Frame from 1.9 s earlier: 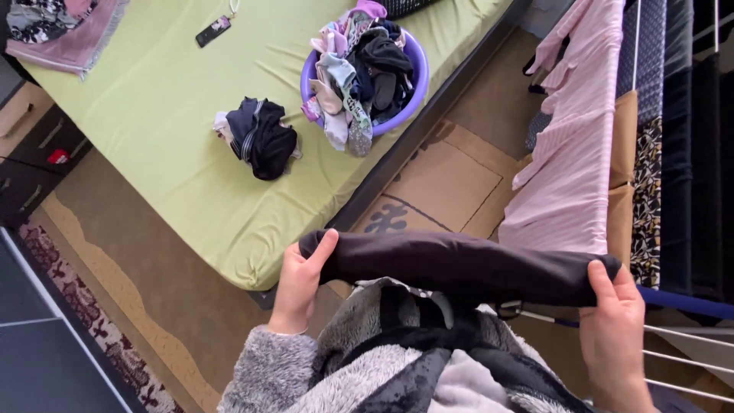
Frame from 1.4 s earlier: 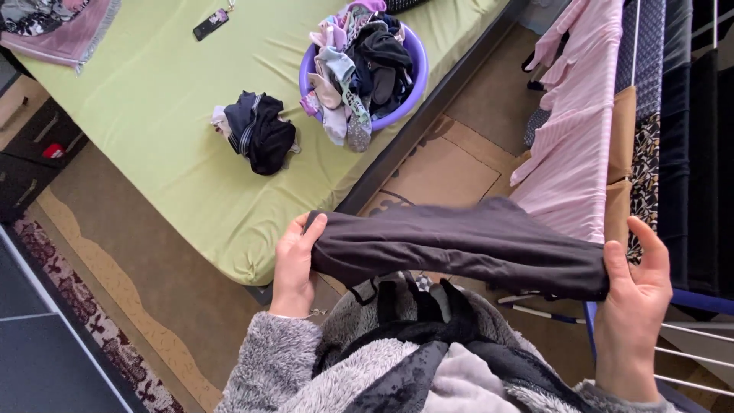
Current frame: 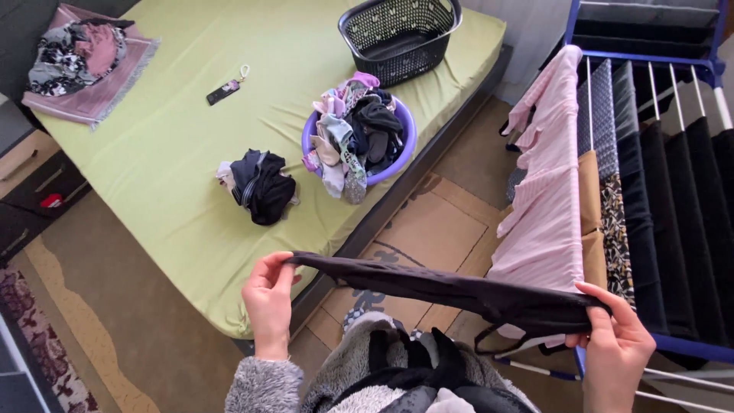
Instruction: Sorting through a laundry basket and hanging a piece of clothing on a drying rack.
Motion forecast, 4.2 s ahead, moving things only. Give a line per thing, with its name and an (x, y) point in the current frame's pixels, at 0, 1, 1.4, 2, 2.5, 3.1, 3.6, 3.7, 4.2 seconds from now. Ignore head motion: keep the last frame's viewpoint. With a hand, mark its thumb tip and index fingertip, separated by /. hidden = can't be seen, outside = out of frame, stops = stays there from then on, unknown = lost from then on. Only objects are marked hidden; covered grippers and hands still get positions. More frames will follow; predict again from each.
black camisole top: (450, 291) (453, 312) (446, 306) (430, 297) (422, 312) (457, 300) (481, 228) (487, 239) (429, 324)
left hand: (290, 262)/(291, 257) (298, 270)/(307, 269) (310, 277)/(305, 272) (298, 275)/(290, 285) (307, 286)/(302, 282) (287, 281)/(289, 275) (267, 228)/(276, 201) (264, 253)/(283, 233) (318, 312)/(325, 297)
right hand: (589, 304)/(579, 285) (598, 336)/(584, 322) (582, 326)/(576, 316) (555, 312)/(551, 297) (535, 316)/(522, 305) (603, 313)/(599, 280) (667, 242)/(661, 223) (604, 285)/(596, 261) (537, 338)/(528, 330)

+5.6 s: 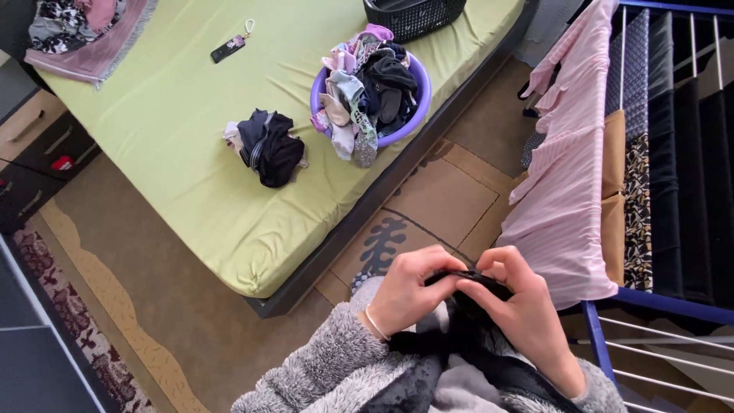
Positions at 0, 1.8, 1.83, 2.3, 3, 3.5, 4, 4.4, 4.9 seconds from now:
black camisole top: (468, 289) (461, 278) (459, 290) (474, 248) (477, 279) (457, 259) (482, 279) (450, 295) (444, 271)
left hand: (464, 277)/(466, 273) (286, 249)/(334, 249) (310, 246)/(338, 241) (341, 214)/(346, 219) (349, 293)/(320, 294) (268, 212)/(277, 229) (299, 270)/(312, 264) (302, 236)/(308, 242) (395, 269)/(389, 240)
right hand: (462, 284)/(478, 274) (647, 338)/(643, 328) (625, 341)/(625, 318) (626, 250)/(612, 260) (615, 248)/(606, 281) (653, 257)/(635, 284) (623, 307)/(630, 286) (608, 287)/(603, 282) (466, 266)/(462, 265)

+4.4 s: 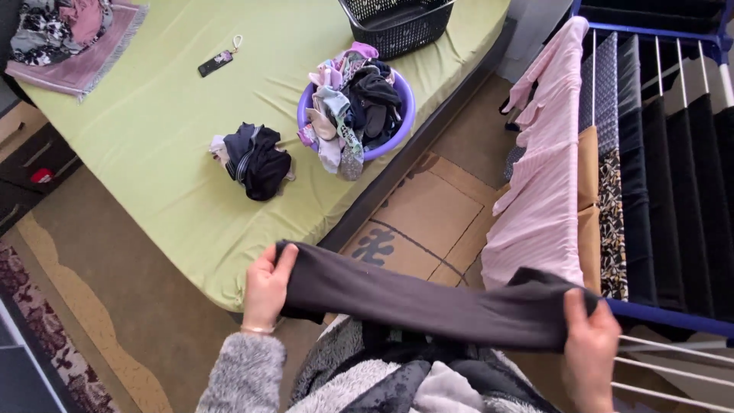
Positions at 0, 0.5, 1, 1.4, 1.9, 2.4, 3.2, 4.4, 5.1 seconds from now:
black camisole top: (434, 303) (428, 280) (448, 306) (434, 285) (392, 245) (377, 392) outside (473, 284) outside
left hand: (287, 247)/(292, 253) (380, 278)/(374, 249) (413, 285)/(420, 281) (303, 251)/(315, 242) (285, 346)/(301, 325) (280, 366)/(294, 355) outside outside outside/(450, 410)
right hand: (585, 292)/(580, 288) (447, 274)/(444, 273) (474, 311)/(465, 300) (541, 296)/(534, 280) (505, 330)/(482, 314) outside outside outside/(625, 412) outside

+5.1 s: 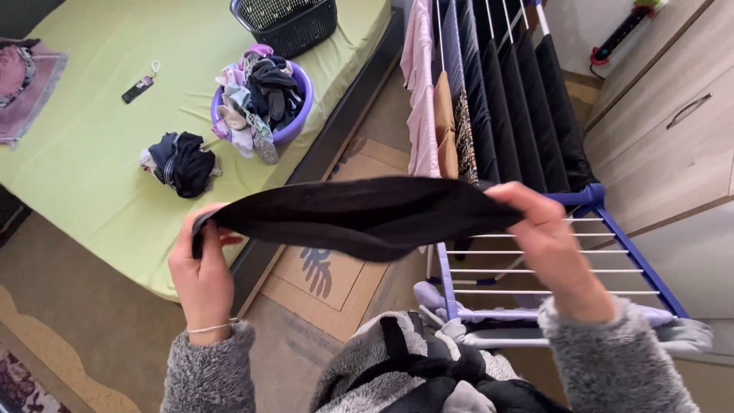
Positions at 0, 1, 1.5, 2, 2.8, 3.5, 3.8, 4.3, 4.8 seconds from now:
black camisole top: (361, 216) (609, 153) (539, 203) (534, 201) (515, 234) (513, 226) (519, 211) (524, 219) (518, 213)
left hand: (207, 219)/(223, 207) (487, 122)/(504, 111) (454, 203)/(458, 198) (443, 194)/(453, 191) (476, 230)/(461, 250) (441, 222)/(443, 225) (447, 206)/(444, 208) (441, 207)/(440, 213) (432, 224)/(424, 226)
right hand: (507, 226)/(478, 195) outside (626, 203)/(607, 194) (633, 208)/(607, 201) (549, 248)/(558, 257) (582, 215)/(585, 223) (587, 207)/(586, 205) (597, 207)/(594, 202) (610, 213)/(610, 213)

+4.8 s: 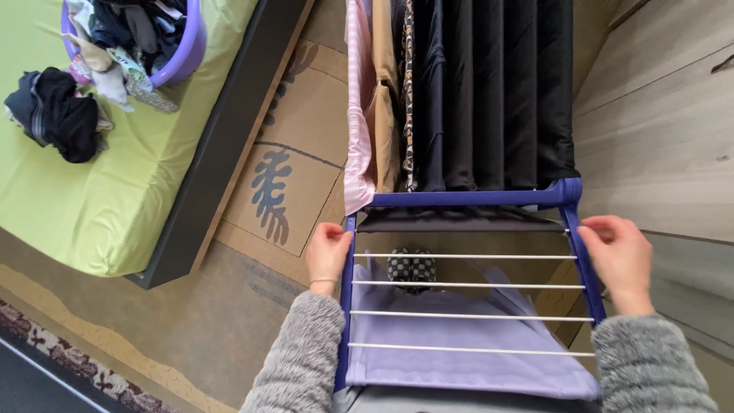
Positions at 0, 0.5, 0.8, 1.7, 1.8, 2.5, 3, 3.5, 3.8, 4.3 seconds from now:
black camisole top: (461, 221) (466, 234) (469, 240) (468, 249) (468, 250) (471, 254) (468, 251) (469, 256) (470, 248) (465, 235)
left hand: (349, 234)/(342, 233) (365, 247)/(359, 235) (372, 240)/(359, 218) (377, 239)/(378, 227) (376, 238)/(377, 230) (369, 230)/(373, 231) (374, 229)/(378, 229) (342, 245)/(358, 240) (365, 233)/(359, 242) (374, 237)/(375, 223)
right hand: (583, 229)/(584, 226) (565, 248)/(566, 230) (554, 249)/(556, 226) (535, 253)/(530, 236) (535, 253)/(534, 244) (544, 236)/(536, 228) (524, 233)/(518, 227) (549, 252)/(542, 243) (557, 236)/(545, 225) (538, 244)/(536, 220)

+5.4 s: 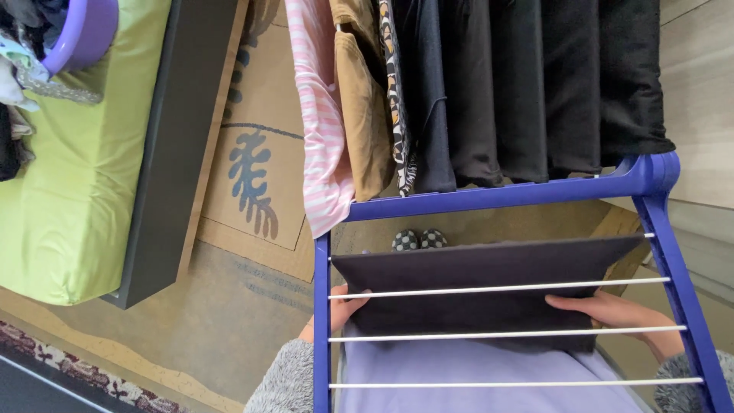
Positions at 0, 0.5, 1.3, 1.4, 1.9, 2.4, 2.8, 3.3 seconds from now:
black camisole top: (479, 287) (489, 229) (488, 231) (485, 231) (487, 236) (478, 228) stops
left hand: (370, 291)/(375, 291) (348, 266)/(339, 246) (339, 257)/(340, 251) (346, 256)/(344, 256) (358, 261)/(355, 256) (345, 254)/(339, 249) (334, 304)/(336, 300) (311, 385)/(313, 379)
right hand: (547, 298)/(552, 280) (584, 265)/(583, 247) (633, 243)/(632, 227) (616, 243)/(619, 231) (584, 251)/(588, 234) (580, 268)/(574, 258) (586, 266)/(582, 256) (712, 275)/(703, 264)

